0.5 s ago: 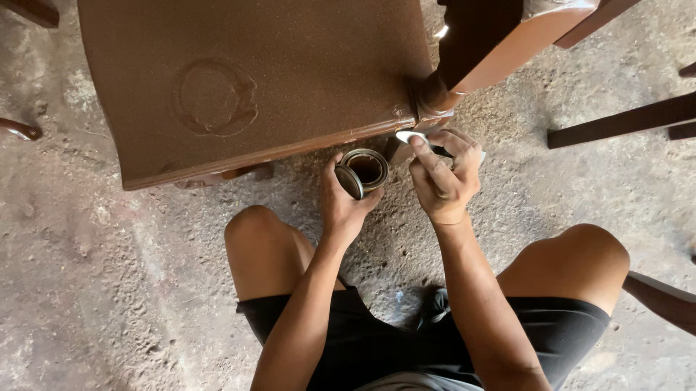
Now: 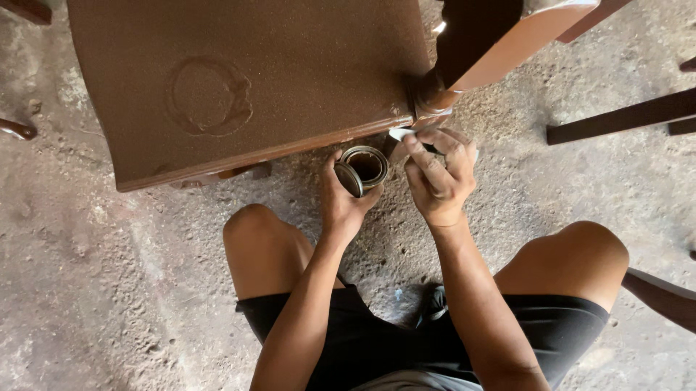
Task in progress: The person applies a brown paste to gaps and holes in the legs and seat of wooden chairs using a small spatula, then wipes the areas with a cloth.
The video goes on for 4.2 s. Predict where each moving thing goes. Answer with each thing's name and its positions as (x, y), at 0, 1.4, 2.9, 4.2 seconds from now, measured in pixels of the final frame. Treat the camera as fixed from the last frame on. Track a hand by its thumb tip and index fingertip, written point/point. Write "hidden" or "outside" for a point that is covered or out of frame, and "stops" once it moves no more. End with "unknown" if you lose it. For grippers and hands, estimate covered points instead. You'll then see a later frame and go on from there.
brown wooden chair with twisted back posts: (302, 76) (302, 76) (302, 76) outside
small tin of brown paste with lid: (363, 168) (388, 183) (511, 141) outside
small spatula with black handle: (422, 142) (453, 192) (533, 148) hidden
left hand: (382, 186)/(336, 151) (402, 208)/(367, 166) unknown
right hand: (415, 152)/(410, 137) (457, 206)/(422, 185) (521, 124)/(506, 131) unknown

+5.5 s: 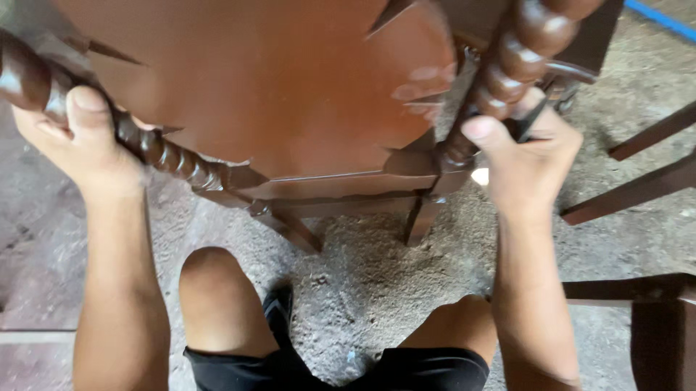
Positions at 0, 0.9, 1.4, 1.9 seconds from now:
brown wooden chair with twisted back posts: (304, 114) (343, 135) stops
small tin of brown paste with lid: hidden (499, 318) (518, 305) (376, 267)
small spatula with black handle: (530, 119) (519, 323) (455, 302) (371, 275)
left hand: (87, 107)/(69, 81) (329, 269)/(312, 243) (362, 283)/(354, 253) (349, 296)/(339, 233)
right hand: (466, 117)/(486, 90) (475, 313)/(509, 295) (493, 300)/(521, 301) (350, 272)/(370, 245)

